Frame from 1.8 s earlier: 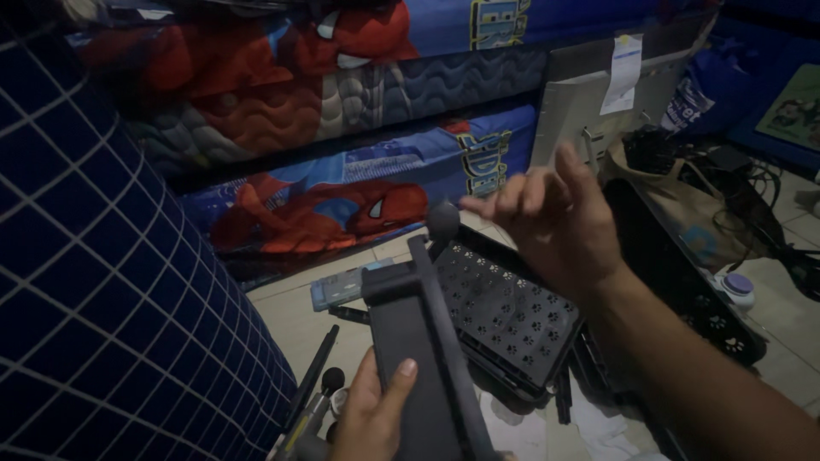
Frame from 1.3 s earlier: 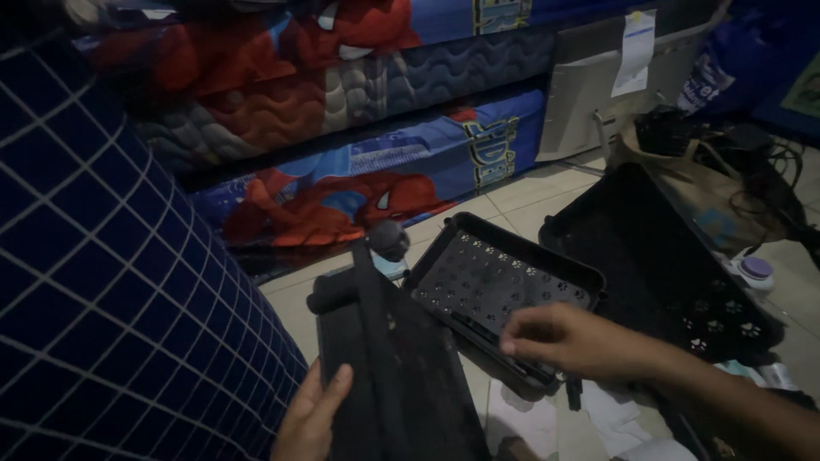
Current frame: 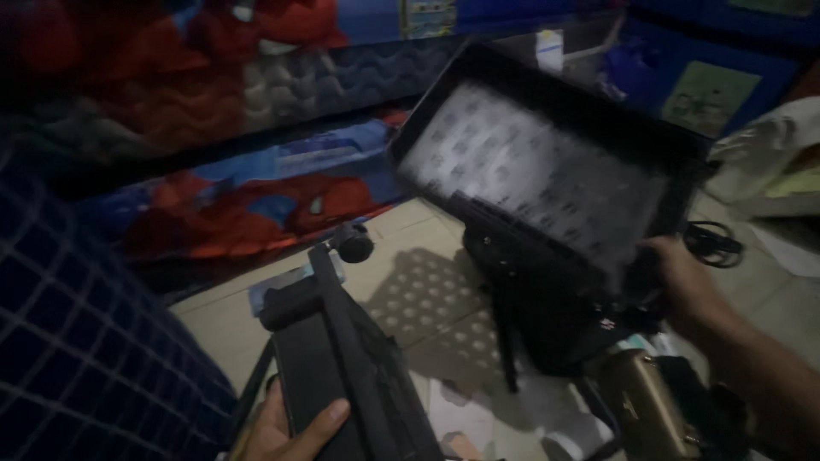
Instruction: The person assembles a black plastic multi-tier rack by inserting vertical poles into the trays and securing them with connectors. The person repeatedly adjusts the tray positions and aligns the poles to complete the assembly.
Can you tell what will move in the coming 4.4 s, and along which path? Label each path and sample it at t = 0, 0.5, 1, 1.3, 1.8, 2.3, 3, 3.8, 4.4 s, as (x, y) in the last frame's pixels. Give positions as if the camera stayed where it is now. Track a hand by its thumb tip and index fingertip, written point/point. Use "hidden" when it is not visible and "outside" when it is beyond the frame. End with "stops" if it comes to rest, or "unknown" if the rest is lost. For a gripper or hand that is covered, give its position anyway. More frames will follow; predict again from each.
black paw-print tray with caster wheels: (346, 378) (426, 347) (462, 332) (481, 323) (489, 330) (477, 326) (530, 270) (444, 241) (387, 223)
black paw-print tray: (545, 179) outside outside outside outside hidden hidden hidden hidden
left hand: (340, 390)/(323, 349) (429, 320)/(406, 301) (459, 287)/(449, 279) (487, 284)/(468, 277) (522, 302)/(499, 265) (520, 290)/(536, 302) (410, 403)/(392, 367) (361, 410)/(358, 389) (347, 333)/(333, 322)
right hand: (648, 244)/(627, 257) outside outside outside outside (540, 307)/(567, 281) (588, 278)/(607, 275) (536, 274)/(538, 282) (453, 253)/(453, 249)

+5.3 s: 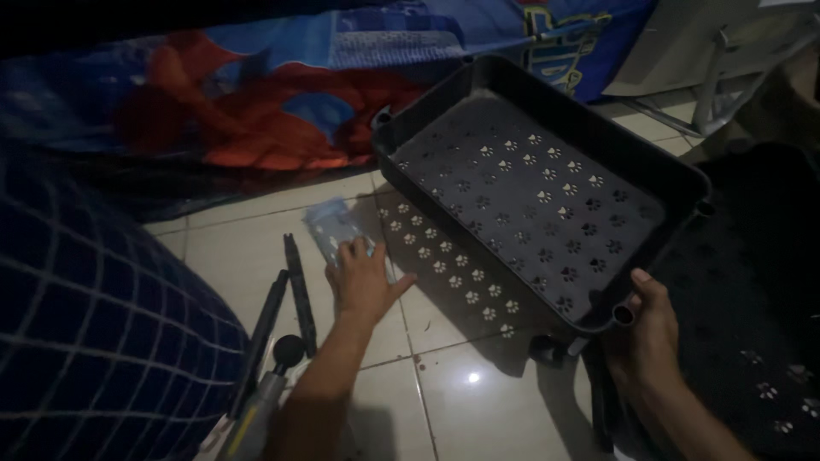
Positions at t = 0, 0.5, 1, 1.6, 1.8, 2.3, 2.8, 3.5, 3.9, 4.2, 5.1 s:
black paw-print tray with caster wheels: (538, 199) (493, 240) (478, 263) (458, 287) (439, 308) (459, 309) (456, 332) (454, 346) (454, 350) (454, 361) (459, 390)
light blue pencil case: (343, 239) (345, 308) (359, 371) hidden hidden hidden hidden hidden hidden hidden hidden
black plastic pole: (261, 336) (261, 336) (261, 336) (261, 336) (261, 336) (261, 336) (261, 336) (261, 336) (261, 336) (261, 324) (312, 299)
left hand: (411, 281)/(380, 249) (385, 359)/(369, 326) (274, 339)/(300, 338) (289, 303)/(302, 285) (281, 325)/(304, 320) (322, 320)/(341, 328) (311, 336)/(329, 341) (333, 360)/(315, 355) (310, 349)/(300, 350) (261, 358)/(247, 341) (299, 361)/(304, 314)
right hand: (636, 274)/(624, 275) (626, 285)/(623, 275) (622, 285)/(617, 284) (603, 280)/(587, 252) (569, 272)/(561, 272) (567, 280)/(565, 264) (564, 308)/(551, 298) (565, 320)/(561, 313) (567, 320)/(577, 314) (584, 344)/(588, 313) (387, 433)/(389, 336)

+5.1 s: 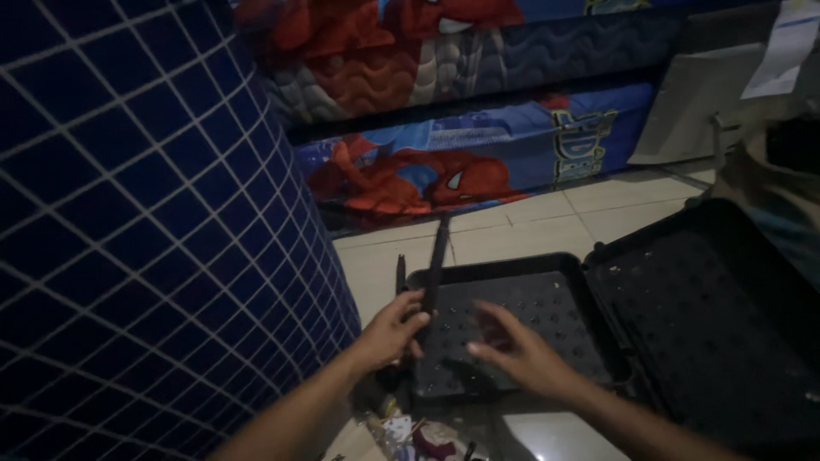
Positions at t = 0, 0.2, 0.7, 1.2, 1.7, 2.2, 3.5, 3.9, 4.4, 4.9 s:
black paw-print tray with caster wheels: (512, 330) (512, 330) (512, 330) (504, 337) (516, 334) (533, 348) (524, 339) (524, 343) (530, 348) (532, 346)
black plastic pole: (433, 282) (431, 298) (414, 348) (410, 368) (411, 367) (406, 343) stops
black plastic pole: (401, 275) (401, 275) (401, 275) (401, 275) (401, 275) (411, 296) (422, 235) (411, 243) (419, 254) (415, 262)
left hand: (424, 316)/(424, 295) (423, 342)/(428, 321) (413, 397)/(412, 385) (413, 398)/(413, 386) (401, 368)/(406, 356) (410, 313)/(406, 309) (421, 292)/(417, 283) (412, 300)/(412, 290) (410, 303)/(410, 292) (413, 308)/(404, 284)
right hand: (474, 350)/(476, 306) (436, 329)/(436, 306) (418, 355)/(425, 340) (418, 377)/(426, 362) (428, 388)/(427, 360) (470, 452)/(476, 423) (417, 248)/(421, 232) (408, 261)/(411, 241) (409, 274)/(414, 255) (411, 280)/(411, 262)

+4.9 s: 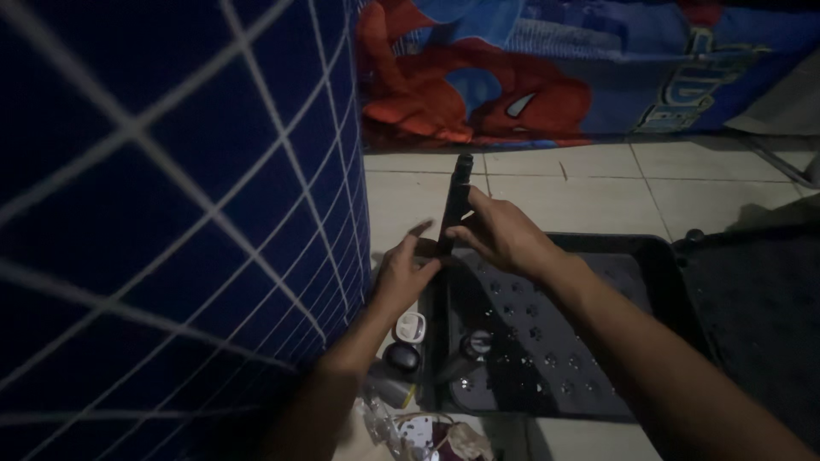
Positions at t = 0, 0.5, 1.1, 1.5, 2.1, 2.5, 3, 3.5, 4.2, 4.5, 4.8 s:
black paw-print tray with caster wheels: (570, 330) (538, 330) (538, 330) (538, 330) (538, 330) (538, 330) (548, 308) (567, 333) (595, 329) (595, 329) (623, 360)
black plastic pole: (455, 205) (466, 220) stops
black plastic pole: hidden outside outside (699, 459) (702, 452) outside outside (793, 429) (673, 314) (693, 319) (729, 351)
black plastic pole: hidden hidden hidden outside outside outside (662, 440) (642, 460) (403, 370) (433, 377) (452, 393)
left hand: (439, 263)/(431, 230) (445, 261)/(437, 246) (364, 314)/(359, 303) outside outside (662, 404)/(669, 414) (644, 425)/(639, 399) (658, 449)/(658, 420) (394, 293)/(406, 298) (434, 314)/(441, 322) (453, 331)/(458, 341)
right hand: (453, 235)/(457, 207) (640, 383)/(624, 343) outside outside outside outside outside outside (659, 369)/(681, 356) (687, 379)/(694, 359) (726, 411)/(735, 384)

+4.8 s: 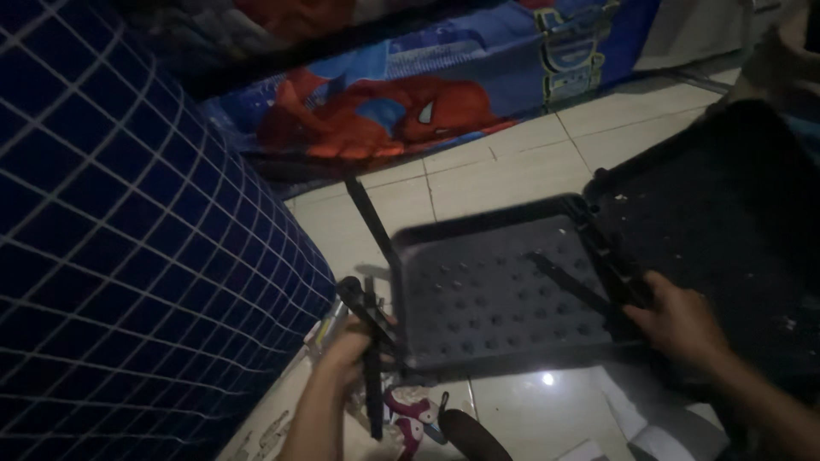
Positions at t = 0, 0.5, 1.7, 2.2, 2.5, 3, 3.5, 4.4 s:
black plastic pole: (612, 259) (592, 266) (606, 245) (570, 250) (584, 250) (578, 251) (566, 251) (669, 236)
black plastic pole: (372, 361) (378, 373) (366, 383) (350, 383) (356, 365) (358, 361) (354, 366) (538, 230)
left hand: (383, 315)/(392, 322) (413, 316)/(400, 317) (378, 338)/(375, 338) (348, 329)/(344, 334) (384, 318)/(364, 337) (367, 333)/(363, 326) (362, 318)/(359, 315) (509, 173)/(536, 182)
right hand: (630, 312)/(639, 287) (623, 320)/(634, 305) (629, 302)/(635, 284) (597, 302)/(602, 285) (609, 300)/(612, 276) (611, 300)/(613, 277) (599, 296)/(610, 273) (650, 276)/(647, 252)

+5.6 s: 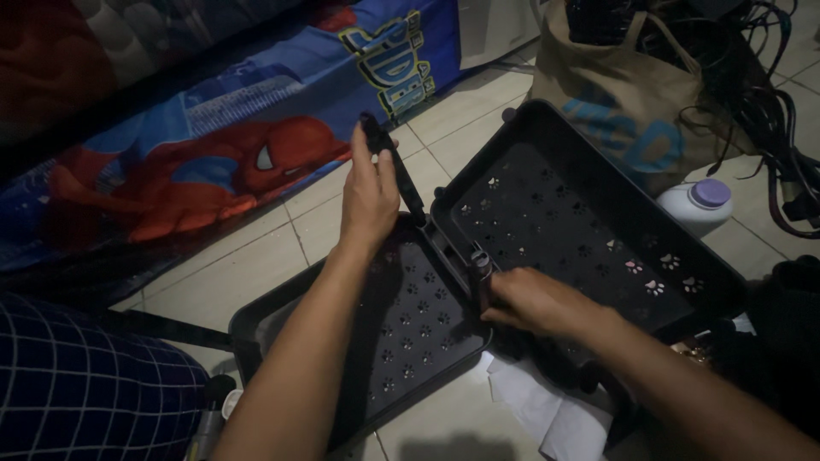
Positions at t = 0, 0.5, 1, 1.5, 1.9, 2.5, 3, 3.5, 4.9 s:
black plastic pole: (483, 284) (487, 286) (481, 289) (485, 290) (488, 291) (493, 291) stops
black plastic pole: (393, 169) (451, 235) (440, 234) (399, 143) (383, 158) (411, 160) (391, 167) (393, 157) (395, 152)
left hand: (383, 156)/(364, 125) (481, 217)/(455, 173) (473, 256)/(492, 236) (402, 149)/(386, 130) (383, 156)/(380, 147) (411, 171)/(400, 147) (396, 171)/(385, 153) (396, 161)/(389, 141) (398, 162)/(387, 138)
right hand: (485, 317)/(497, 306) (487, 321)/(495, 305) (482, 321)/(490, 305) (486, 322)/(490, 307) (486, 322)/(489, 305) (486, 322)/(486, 304) (487, 320)/(486, 308) (487, 320)/(480, 300) (487, 321)/(475, 300)

